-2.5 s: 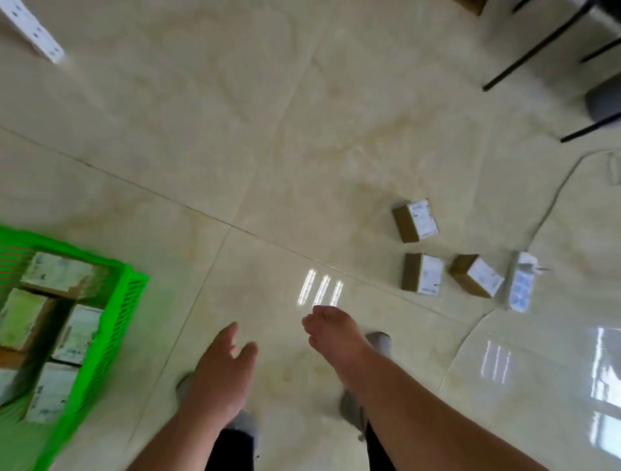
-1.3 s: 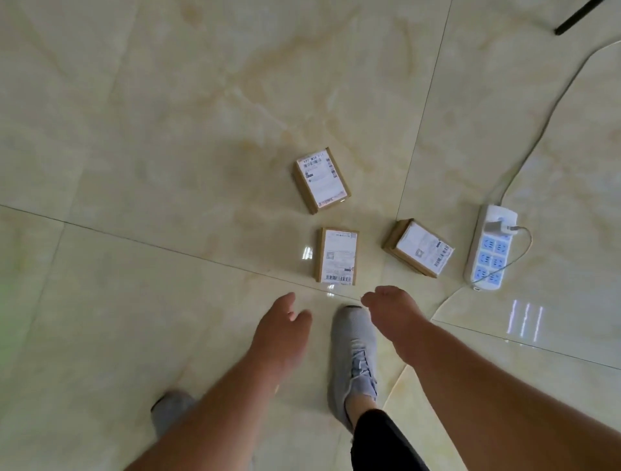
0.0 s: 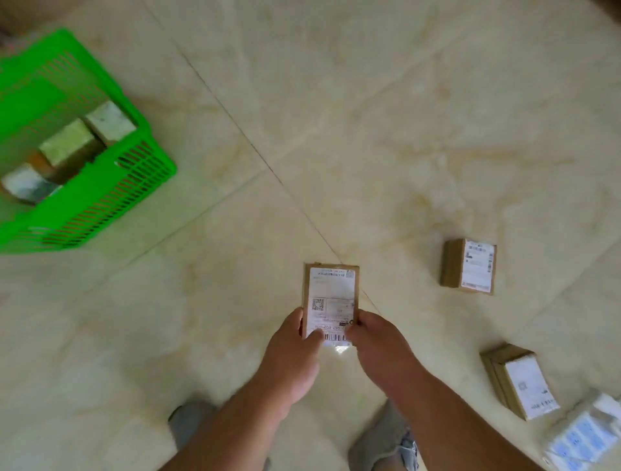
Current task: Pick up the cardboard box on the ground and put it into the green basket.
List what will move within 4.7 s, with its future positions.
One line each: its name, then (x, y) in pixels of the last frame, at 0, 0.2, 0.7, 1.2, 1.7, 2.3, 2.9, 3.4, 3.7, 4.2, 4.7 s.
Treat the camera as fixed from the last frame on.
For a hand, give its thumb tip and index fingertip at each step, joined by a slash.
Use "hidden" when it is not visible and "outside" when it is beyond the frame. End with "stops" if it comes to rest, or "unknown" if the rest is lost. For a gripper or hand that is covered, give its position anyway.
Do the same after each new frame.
small cardboard box with white shipping label: (331, 303) (241, 297) outside outside outside (3, 199) (6, 205) stops
left hand: (317, 330)/(328, 316) (208, 337)/(225, 314) outside outside outside outside outside (40, 207)/(54, 202) (221, 253)/(224, 234) (403, 363)/(402, 364) (497, 350)/(474, 315)
right hand: (351, 333)/(331, 315) (251, 328)/(230, 311) outside outside outside outside outside/(18, 185) (81, 235)/(127, 232) (274, 299)/(285, 297) (450, 439)/(451, 443) (518, 450)/(501, 444)

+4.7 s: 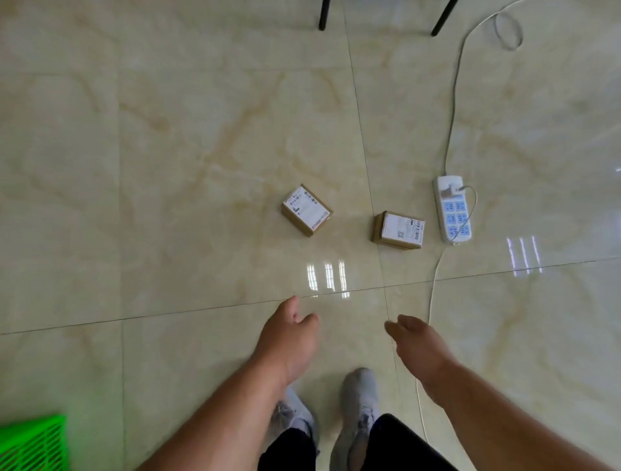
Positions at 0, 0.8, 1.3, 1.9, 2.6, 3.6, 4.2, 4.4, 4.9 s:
small cardboard box with white barcode label: (399, 230) (399, 230) (401, 233) (353, 244) (176, 403) outside outside outside outside
left hand: (315, 313)/(300, 292) (396, 218)/(384, 207) (397, 226)/(393, 224) (352, 259)/(350, 241) (165, 457)/(159, 432) outside outside outside outside
right hand: (389, 324)/(387, 324) (411, 244)/(408, 248) (402, 244)/(397, 240) (371, 244)/(360, 244) (181, 409)/(176, 416) outside outside outside outside

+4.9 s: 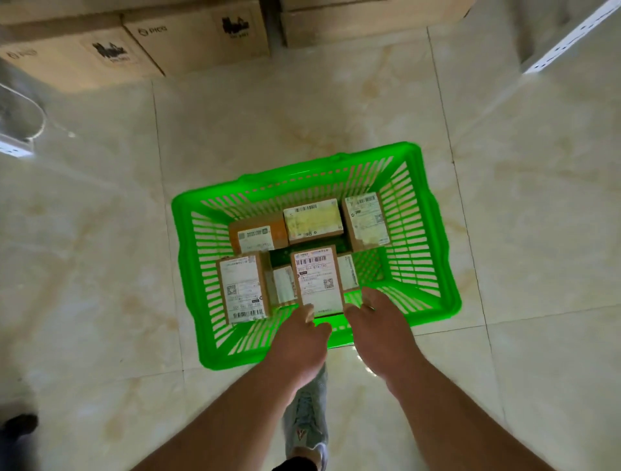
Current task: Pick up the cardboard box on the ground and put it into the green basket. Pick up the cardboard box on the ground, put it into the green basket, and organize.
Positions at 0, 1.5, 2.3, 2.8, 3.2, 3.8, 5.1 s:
small cardboard box with red-marked label: outside outside outside outside (559, 409) (435, 320) (388, 265)
left hand: (327, 322)/(332, 310) outside outside outside outside/(605, 451) (445, 389)/(452, 344) (285, 310)/(267, 293)
right hand: (347, 304)/(351, 293) outside outside outside outside/(599, 439) (483, 366)/(461, 334) (353, 289)/(352, 269)

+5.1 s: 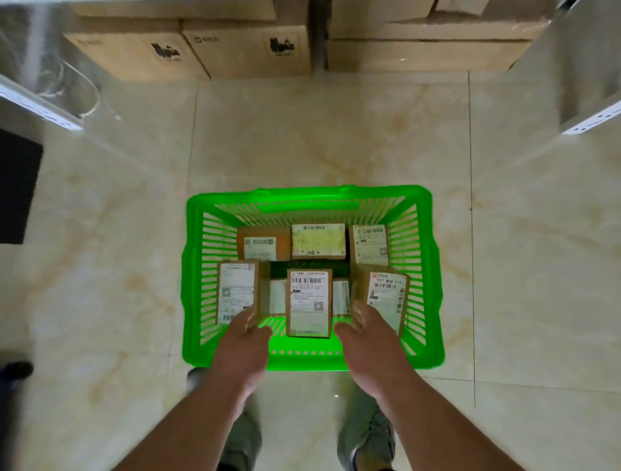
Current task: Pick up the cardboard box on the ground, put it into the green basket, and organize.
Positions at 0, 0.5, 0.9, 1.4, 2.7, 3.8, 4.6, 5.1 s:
small cardboard box with white shipping label: (240, 291) (239, 292) (249, 286) (258, 248) (249, 240) stops
small cardboard box with white barcode label: (310, 303) (310, 303) (310, 303) (310, 303) (312, 299) (316, 233) stops
small cardboard box with red-marked label: (382, 299) (382, 299) (382, 299) (382, 299) (382, 299) (371, 294) (382, 300) (375, 293)
left hand: (268, 325)/(257, 304) (224, 311)/(233, 296) (231, 305)/(241, 289) (223, 252)/(239, 229) (295, 304)/(304, 291) (324, 289)/(326, 276) (371, 324)/(378, 305) (362, 322)/(377, 295)
right hand: (335, 321)/(341, 299) (261, 308)/(256, 301) (253, 308)/(242, 300) (227, 286)/(234, 273) (318, 302)/(314, 290) (341, 247)/(341, 224) (389, 316)/(388, 314) (379, 310)/(373, 298)

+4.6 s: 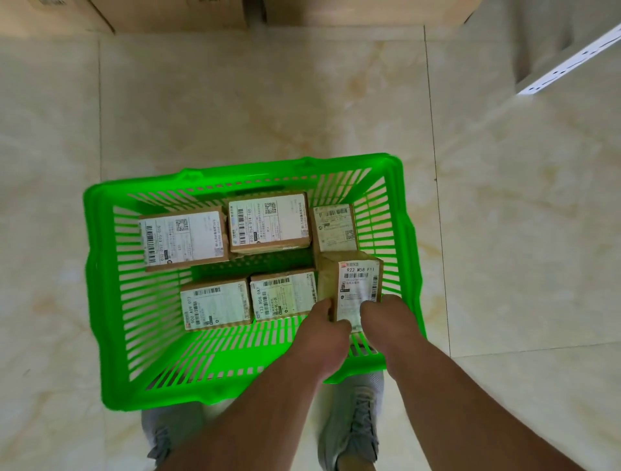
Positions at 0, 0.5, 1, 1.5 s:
small cardboard box with red-marked label: (353, 289) (346, 284) (349, 239) (341, 226)
left hand: (344, 324)/(350, 299) (334, 324)/(348, 288) (338, 275)/(342, 241) (345, 251)/(349, 225)
right hand: (364, 311)/(362, 306) (353, 308)/(344, 292) (354, 258)/(354, 244) (348, 245)/(341, 228)

